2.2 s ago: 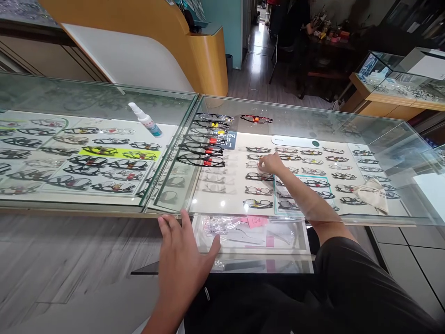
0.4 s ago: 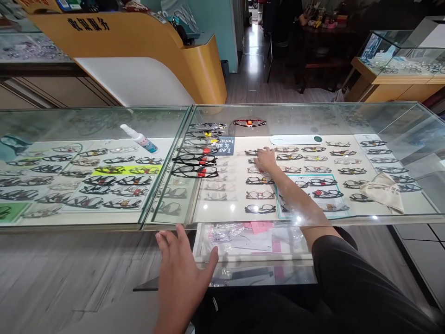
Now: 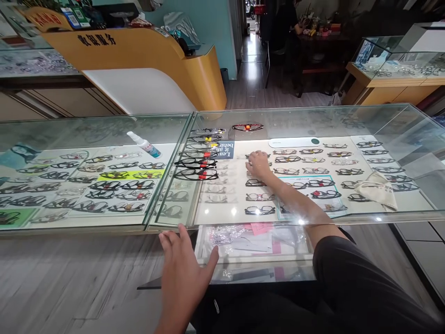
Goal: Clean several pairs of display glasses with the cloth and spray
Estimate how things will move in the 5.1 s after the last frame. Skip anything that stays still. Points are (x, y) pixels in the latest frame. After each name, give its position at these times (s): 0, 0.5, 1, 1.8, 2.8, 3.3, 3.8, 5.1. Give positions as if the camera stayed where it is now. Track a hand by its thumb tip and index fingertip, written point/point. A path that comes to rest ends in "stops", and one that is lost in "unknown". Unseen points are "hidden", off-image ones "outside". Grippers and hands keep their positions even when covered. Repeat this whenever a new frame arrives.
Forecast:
red and black glasses: (248, 127) (248, 127) (248, 127) (230, 147) (232, 185) (248, 147) (258, 148) (254, 155)
left hand: (212, 243)/(179, 226) (206, 244)/(180, 226) (210, 243)/(182, 226) (209, 242)/(184, 226) (208, 243)/(178, 228) (209, 246)/(174, 230) (208, 245)/(171, 229) (211, 246)/(190, 224)
right hand: (247, 163)/(248, 163) (232, 254)/(232, 257) (239, 147)/(248, 146) (229, 158)/(232, 157) (232, 204)/(234, 185) (244, 157)/(250, 147) (252, 153)/(256, 151) (222, 225)/(233, 221)

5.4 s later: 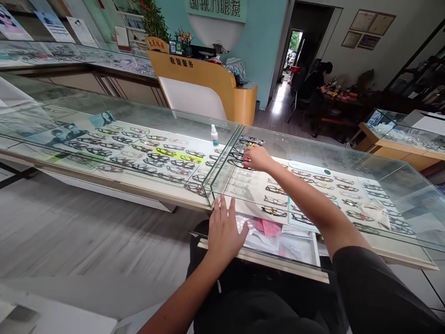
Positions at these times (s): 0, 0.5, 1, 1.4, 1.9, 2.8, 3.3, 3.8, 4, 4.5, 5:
bunch of black glasses with red tags: (240, 161) (247, 166) (257, 174) (251, 216) (242, 204) (241, 194) stops
left hand: (242, 220)/(233, 198) (237, 225)/(237, 204) (227, 208)/(219, 187) (221, 206)/(210, 184) (219, 207)/(212, 184) (223, 207)/(212, 185) stops
right hand: (243, 163)/(245, 163) (248, 167)/(250, 167) (260, 175)/(262, 176) (259, 219)/(261, 222) (243, 205)/(245, 208) (240, 196)/(243, 196) (240, 193)/(244, 193) (236, 238)/(246, 240) (239, 185)/(246, 192) (243, 151)/(248, 151) (252, 156)/(254, 155)

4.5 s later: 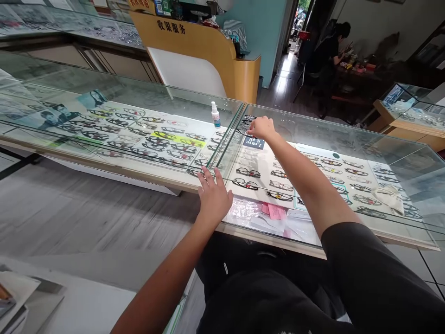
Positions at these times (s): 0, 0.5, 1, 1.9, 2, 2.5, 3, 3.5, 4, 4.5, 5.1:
bunch of thin dark-framed glasses: (249, 130) (256, 137) (257, 160) (246, 164) (247, 162) stops
right hand: (247, 132)/(252, 133) (256, 138)/(258, 137) (261, 163)/(263, 164) (251, 172)/(247, 169) (251, 168)/(247, 164) (250, 163)/(250, 162) (250, 163)/(250, 160) (243, 183)/(245, 182) (243, 180)/(244, 180) (248, 172)/(247, 176) (251, 166)/(251, 171)

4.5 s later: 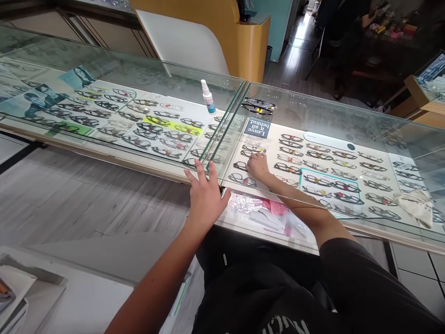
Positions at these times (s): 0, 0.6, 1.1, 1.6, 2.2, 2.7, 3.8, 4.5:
bunch of dark glasses with yellow tag: (259, 107) (259, 107) (259, 107) (259, 107) (259, 107) (256, 105) (254, 204) (244, 176)
right hand: (249, 165)/(248, 168) (253, 158)/(253, 163) (254, 154)/(253, 152) (250, 156)/(251, 155) (243, 203)/(237, 202) (252, 108)/(260, 107) (263, 210)/(262, 212) (246, 181)/(248, 182)

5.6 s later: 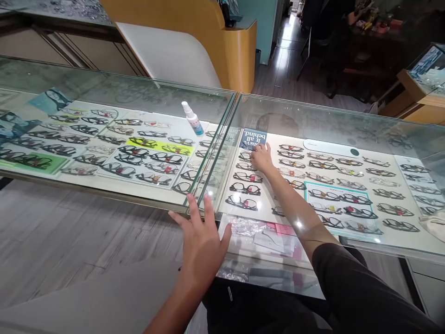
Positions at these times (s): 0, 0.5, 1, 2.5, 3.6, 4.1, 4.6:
white glass-fronted drawer with plastic bags: (268, 244) (268, 244) (268, 244) (281, 260) (300, 243) stops
white glass-fronted drawer with pink cloths: (81, 231) (81, 231) (81, 231) (81, 231) (81, 231) (117, 235) (143, 237)
left hand: (226, 223)/(206, 197) (226, 223)/(204, 197) (225, 222)/(204, 197) (223, 247)/(206, 224) (196, 210)/(196, 210) unknown
right hand: (252, 158)/(250, 160) (248, 155)/(250, 150) (245, 157)/(249, 155) (272, 332)/(260, 284) (294, 220)/(295, 191) stops

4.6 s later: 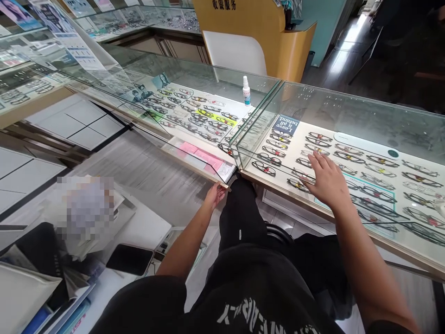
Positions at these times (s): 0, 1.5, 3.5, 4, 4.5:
white glass-fronted drawer with pink cloths: (198, 160) (186, 175) stops
bunch of black glasses with dark red tags: (228, 147) (228, 147) hidden (216, 158) (236, 172)
left hand: (219, 184)/(221, 185) (231, 236)/(231, 242) unknown

